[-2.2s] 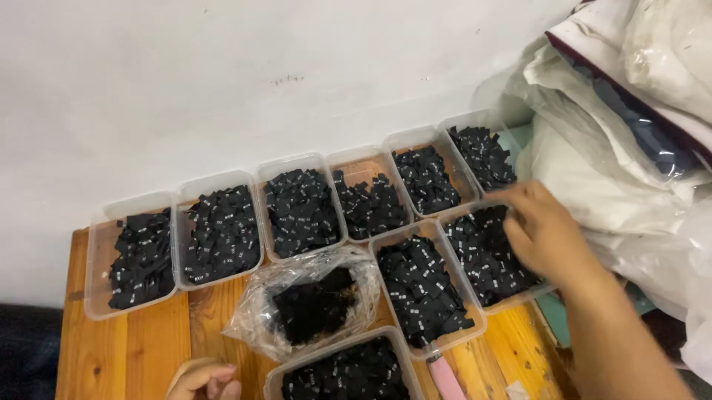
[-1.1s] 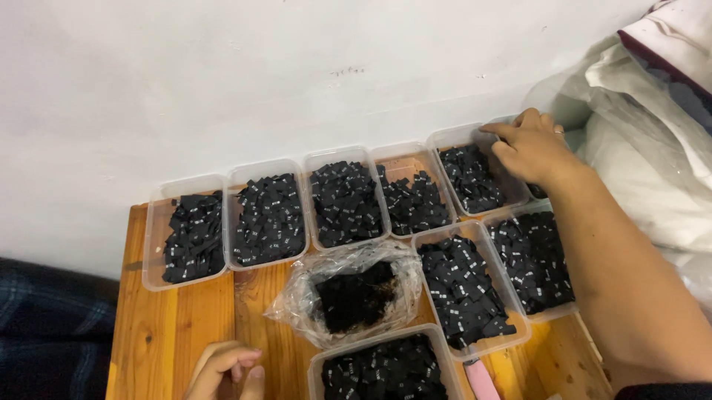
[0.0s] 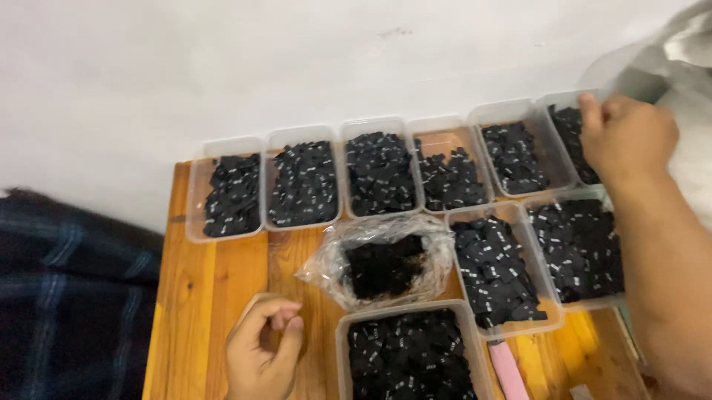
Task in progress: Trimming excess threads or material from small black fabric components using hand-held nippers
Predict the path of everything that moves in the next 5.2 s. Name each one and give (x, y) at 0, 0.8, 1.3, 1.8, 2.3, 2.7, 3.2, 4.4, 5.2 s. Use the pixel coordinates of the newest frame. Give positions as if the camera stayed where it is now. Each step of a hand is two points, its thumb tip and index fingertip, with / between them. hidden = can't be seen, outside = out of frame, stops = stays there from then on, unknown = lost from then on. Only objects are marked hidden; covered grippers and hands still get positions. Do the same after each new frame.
pink-handled thread nippers: (506, 369) (506, 374) (507, 373) (585, 392) (566, 343) (545, 285) (568, 357) (474, 350) (484, 339)
left hand: (294, 314)/(299, 311) (370, 362)/(381, 362) (379, 353)/(387, 352) (387, 356)/(394, 358) (425, 360)/(420, 366) (423, 360)/(417, 358) (410, 349)/(411, 354) (416, 363)/(426, 365) (401, 359)/(403, 345)
right hand: (585, 96)/(607, 133) (506, 385)/(520, 371) outside/(510, 345) outside/(564, 377) (561, 224)/(570, 208) (501, 296)/(509, 284) (531, 354)/(529, 341) (430, 350)/(431, 350) (448, 342)/(438, 327)

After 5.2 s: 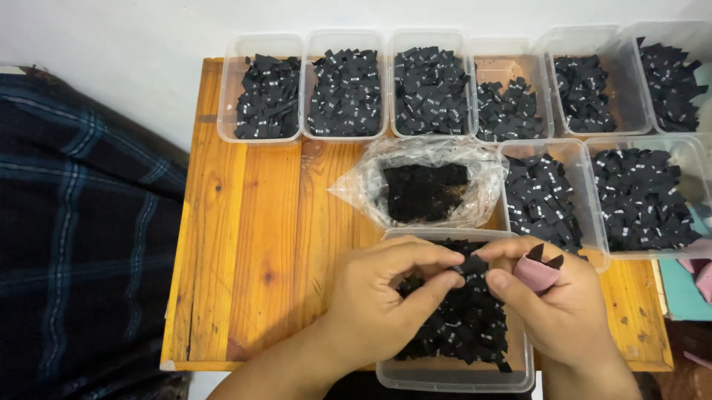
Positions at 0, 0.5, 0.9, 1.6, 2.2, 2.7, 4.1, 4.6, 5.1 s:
pink-handled thread nippers: (537, 271) (536, 265) (526, 281) (529, 264) (513, 284) (480, 276) (479, 284) (479, 286) (474, 283)
small black fabric label: (472, 267) (474, 265) (465, 268) (468, 263) (451, 251) (459, 262) (472, 273) stops
left hand: (457, 274)/(461, 260) (446, 274)/(464, 260) (455, 270)/(458, 258) (464, 277)/(466, 250) (446, 258)/(454, 235) (453, 265)/(458, 255) (465, 274)/(467, 271) (465, 277)/(468, 274) (461, 274)/(463, 271)
right hand: (492, 271)/(484, 256) (486, 264)/(488, 265) (479, 269)/(476, 254) (481, 262)/(478, 261) (524, 270)/(484, 275) (479, 285)/(457, 277) (478, 294)/(460, 287) (477, 294)/(464, 292) (473, 291)/(464, 296)

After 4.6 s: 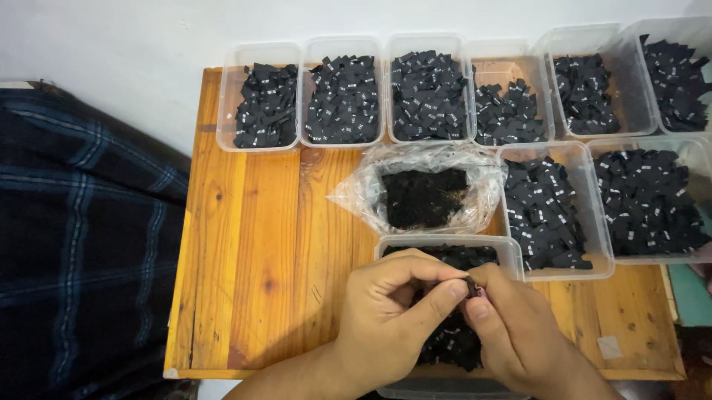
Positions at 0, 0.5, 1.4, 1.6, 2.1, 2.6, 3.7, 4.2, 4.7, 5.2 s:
pink-handled thread nippers: (477, 291) (472, 288) (465, 284) (462, 284) (470, 276) (464, 278) (467, 281) (496, 283) (527, 285) (477, 284)
small black fabric label: (468, 282) (464, 279) (457, 278) (454, 278) (455, 271) (454, 272) (457, 277) (459, 276) (469, 282) (460, 278)
left hand: (460, 284)/(462, 281) (456, 281)/(457, 278) (450, 280)/(451, 278) (447, 282)/(448, 277) (446, 276)/(448, 268) (446, 276)/(448, 271) (450, 281)/(453, 276) (451, 281)/(454, 272) (461, 291)/(466, 250) (448, 276)/(453, 269)
right hand: (475, 300)/(462, 297) (471, 297)/(463, 301) (464, 295)/(462, 307) (461, 292)/(459, 308) (474, 282)/(467, 303) (463, 288)/(453, 299) (465, 291)/(457, 299) (480, 285)/(469, 299) (485, 285)/(482, 279) (476, 292)/(460, 283)

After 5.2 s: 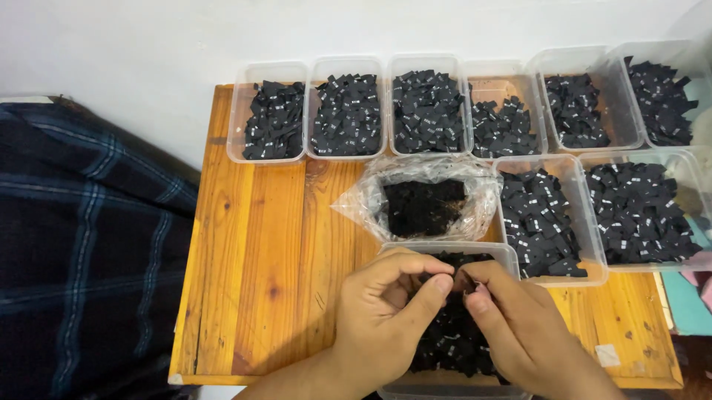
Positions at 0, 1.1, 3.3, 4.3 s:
pink-handled thread nippers: (475, 288) (468, 291) (613, 206) (518, 284)
left hand: (446, 277)/(451, 271) (454, 286)/(456, 283) (472, 382)/(518, 398) (384, 215)/(391, 206)
right hand: (474, 295)/(458, 288) (472, 300)/(459, 295) (578, 199)/(565, 181) (521, 297)/(516, 275)

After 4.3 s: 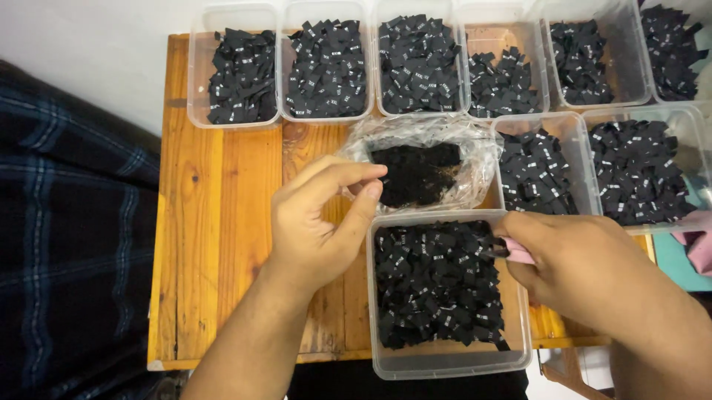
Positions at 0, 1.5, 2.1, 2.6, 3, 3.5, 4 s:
pink-handled thread nippers: (515, 251) (525, 257) (523, 240) (517, 253) (499, 249) (467, 262) (470, 260)
small black fabric label: hidden hidden (447, 251) (451, 256) (444, 239) (424, 240) (420, 233)
left hand: (375, 184)/(382, 173) (451, 280)/(457, 249) (435, 257)/(432, 247) (439, 265)/(437, 252) (433, 249)/(436, 241) (414, 239)/(425, 233) (424, 242)/(419, 247)
right hand: (517, 264)/(513, 242) (471, 295)/(486, 279) (476, 257)/(473, 247) (465, 258)/(466, 256) (488, 254)/(453, 238) (454, 276)/(448, 240) (460, 290)/(468, 230)

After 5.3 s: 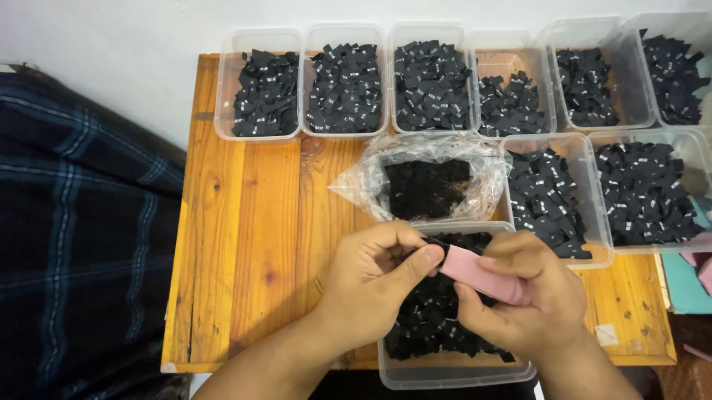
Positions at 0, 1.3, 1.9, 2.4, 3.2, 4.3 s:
pink-handled thread nippers: (478, 272) (465, 268) (501, 262) (514, 267) (480, 269) (462, 269)
small black fabric label: (438, 247) (439, 249) (446, 243) (462, 267) (447, 248) (451, 257)
left hand: (437, 253)/(431, 262) (435, 252)/(430, 266) (435, 251)/(446, 243) (450, 277)/(455, 226) (438, 255)/(440, 250) (447, 259)/(449, 256)
right hand: (456, 288)/(489, 266) (434, 282)/(457, 239) (486, 266)/(475, 229) (465, 274)/(468, 266) (485, 272)/(456, 275) (468, 278)/(456, 283)

